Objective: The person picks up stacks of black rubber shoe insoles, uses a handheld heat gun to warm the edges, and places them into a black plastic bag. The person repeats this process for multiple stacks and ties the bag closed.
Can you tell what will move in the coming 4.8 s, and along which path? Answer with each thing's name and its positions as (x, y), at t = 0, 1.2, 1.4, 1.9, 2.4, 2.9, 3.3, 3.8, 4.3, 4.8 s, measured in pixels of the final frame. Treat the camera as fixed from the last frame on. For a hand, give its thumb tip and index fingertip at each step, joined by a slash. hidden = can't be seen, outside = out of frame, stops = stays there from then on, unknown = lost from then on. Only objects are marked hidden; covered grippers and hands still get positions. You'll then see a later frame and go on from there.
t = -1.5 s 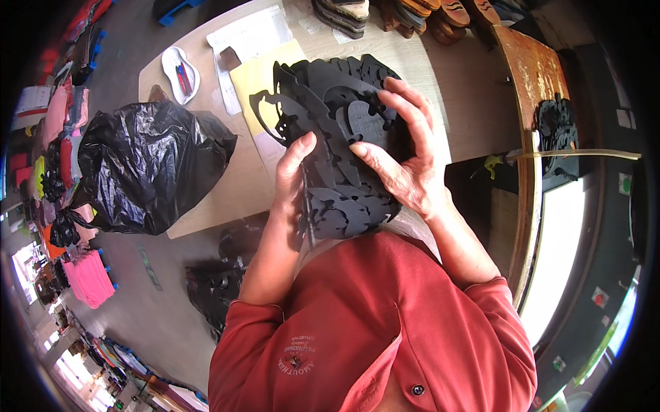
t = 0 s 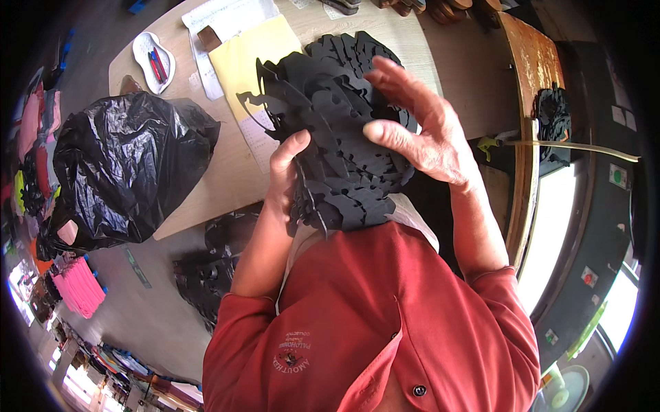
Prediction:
stack of black rubber cut pieces: (332, 144) (315, 221) (312, 244) (259, 260) (234, 280) (283, 314) (289, 317) (299, 309) (308, 301) (255, 303)
green air gun with metal nozzle and hose: (487, 145) (486, 146) (483, 146) (428, 208) (411, 264) (374, 281) (378, 271) (416, 245) (414, 259) (398, 263)
left hand: (302, 129)/(338, 106) (282, 239)/(302, 192) (286, 266)/(298, 221) (239, 275)/(255, 239) (226, 298)/(224, 264) (277, 335)/(281, 312) (296, 347)/(296, 323) (310, 334)/(302, 302) (310, 331)/(309, 301) (243, 320)/(237, 278)
right hand: (361, 131)/(372, 65) (494, 136)/(494, 130) (495, 144)/(494, 140) (445, 223)/(448, 213) (403, 288)/(398, 265) (378, 303)/(372, 284) (382, 295)/(384, 273) (417, 280)/(414, 261) (420, 282)/(421, 264) (406, 290)/(393, 272)

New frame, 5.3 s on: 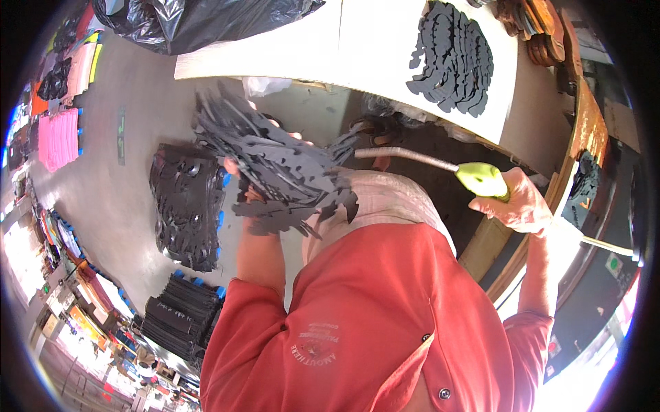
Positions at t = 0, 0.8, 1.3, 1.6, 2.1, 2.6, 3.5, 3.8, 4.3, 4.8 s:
stack of black rubber cut pieces: (280, 167) (305, 178) (307, 179) (310, 180) (316, 170) (335, 158) (339, 158) (334, 162) (338, 163) (332, 174)
green air gun with metal nozzle and hose: (482, 180) (485, 177) (476, 156) (489, 155) (469, 194) (473, 165) (483, 169) (489, 183) (488, 210) (500, 182)
left hand: (217, 169)/(257, 110) (260, 180)/(294, 118) (267, 168)/(307, 118) (268, 169)/(298, 124) (272, 173)/(289, 144) (305, 145)/(320, 129) (310, 155)/(328, 133) (303, 158)/(325, 139) (304, 172)/(327, 145) (302, 180)/(323, 148)
right hand: (473, 208)/(468, 190) (476, 207)/(472, 191) (473, 186)/(473, 173) (480, 188)/(479, 172) (473, 216)/(464, 194) (479, 189)/(480, 171) (487, 189)/(484, 170) (494, 205)/(487, 185) (494, 224)/(486, 203) (500, 199)/(500, 180)

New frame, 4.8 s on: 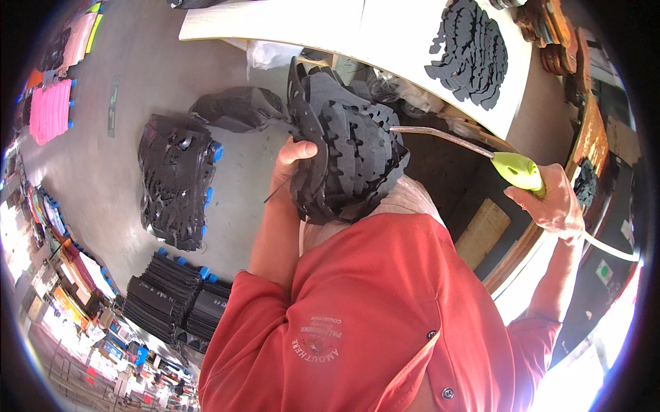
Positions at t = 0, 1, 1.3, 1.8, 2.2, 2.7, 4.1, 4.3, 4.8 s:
stack of black rubber cut pieces: (343, 146) (334, 149) (312, 147) (301, 145) (326, 133) (340, 127) (380, 142) (307, 146) (324, 157)
green air gun with metal nozzle and hose: (517, 171) (532, 157) (464, 171) (529, 168) stops
left hand: (312, 149)/(335, 118) (308, 145)/(331, 118) (258, 149)/(308, 109) (245, 138)/(295, 120) (277, 141)/(322, 107) (317, 155)/(339, 123) (261, 118)/(294, 82) (258, 111)/(283, 77) (260, 143)/(292, 93)
right hand: (514, 189)/(514, 170) (517, 172)/(521, 175) (460, 169)/(467, 146) (393, 149)/(382, 147) (434, 177)/(432, 127) (393, 163)/(405, 156) (327, 168)/(331, 62) (459, 99)/(448, 82) (426, 154)/(420, 132)

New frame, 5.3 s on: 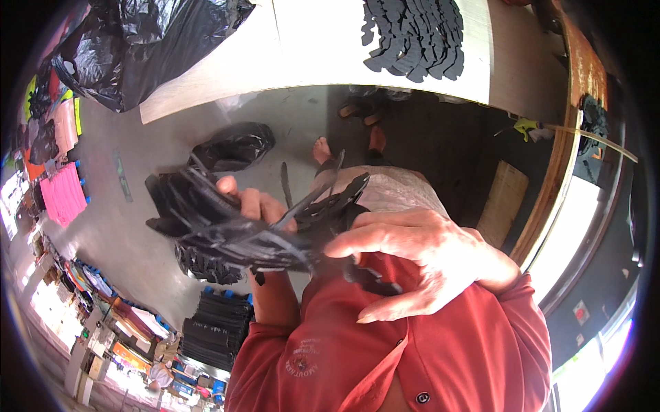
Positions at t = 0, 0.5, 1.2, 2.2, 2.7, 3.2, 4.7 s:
stack of black rubber cut pieces: (253, 229) (262, 188) (218, 184) (201, 201) (193, 162) hidden (78, 88)
black plastic bag: (142, 46) (142, 46) (142, 46) (142, 46) (142, 46) (98, 48) (137, 12)
left hand: (213, 230)/(221, 178) (243, 203)/(270, 157) (289, 148)/(281, 124) (202, 143)/(244, 119) (163, 139)/(199, 113) (75, 92)/(88, 80) (97, 59)/(92, 56)
right hand: (367, 302)/(335, 245) (333, 222)/(339, 190) (283, 190)/(311, 92) (250, 181)/(238, 138) (279, 122)/(268, 93) (165, 16)/(169, 17) (124, 58)/(131, 64)

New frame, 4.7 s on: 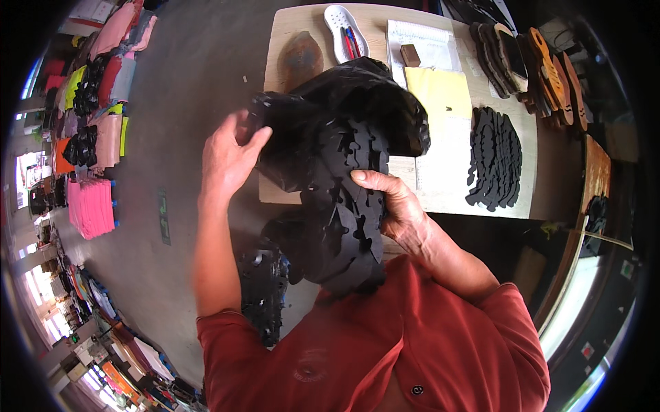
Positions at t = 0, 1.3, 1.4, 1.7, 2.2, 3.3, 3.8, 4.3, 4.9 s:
stack of black rubber cut pieces: (345, 201) (343, 140) (344, 133) (311, 133) (312, 148) stops
black plastic bag: (335, 108) (324, 143) (324, 140) (307, 136) (304, 130) (298, 138) (301, 140) (330, 128) (312, 143)
left hand: (268, 130)/(245, 115) (291, 238)/(324, 234) (302, 237)/(333, 235) (193, 185)/(228, 169) (188, 160)/(212, 151) (175, 163)/(194, 148) (175, 159)/(196, 139) (329, 146)/(331, 141) (223, 168)/(247, 164)
right hand: (355, 175)/(335, 171) (370, 89)/(361, 86) (365, 82)/(357, 81) (332, 78)/(337, 91) (351, 107)/(380, 96) (347, 148)/(353, 92) (393, 141)/(380, 122) (405, 143)/(406, 150) (381, 182)/(386, 178)

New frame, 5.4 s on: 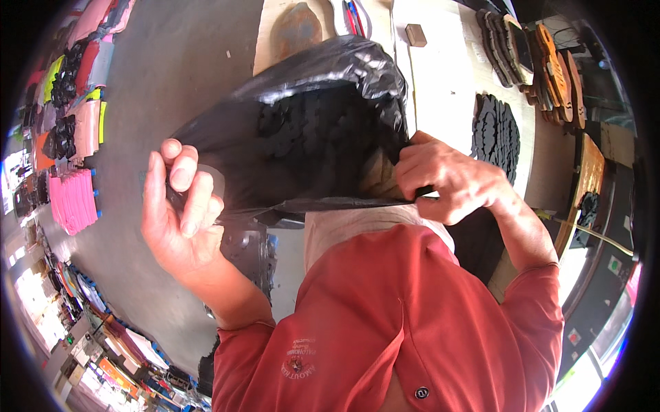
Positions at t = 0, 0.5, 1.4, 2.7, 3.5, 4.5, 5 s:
stack of black rubber cut pieces: (496, 136) (496, 136) (496, 149) (507, 163) (549, 210) (550, 253) (543, 248)
black plastic bag: (304, 134) (319, 120) (336, 116) stops
left hand: (145, 158)/(168, 148) (196, 166)/(234, 158) (475, 136)/(458, 120) (501, 140)/(497, 132) (536, 212)/(532, 181) (522, 236)/(523, 212) (517, 251)/(521, 225)
right hand: (424, 202)/(423, 197) (398, 140)/(404, 114) (505, 143)/(520, 142) (497, 143)/(496, 135) (541, 207)/(543, 187) (541, 270)/(550, 235) (569, 226)/(587, 197)

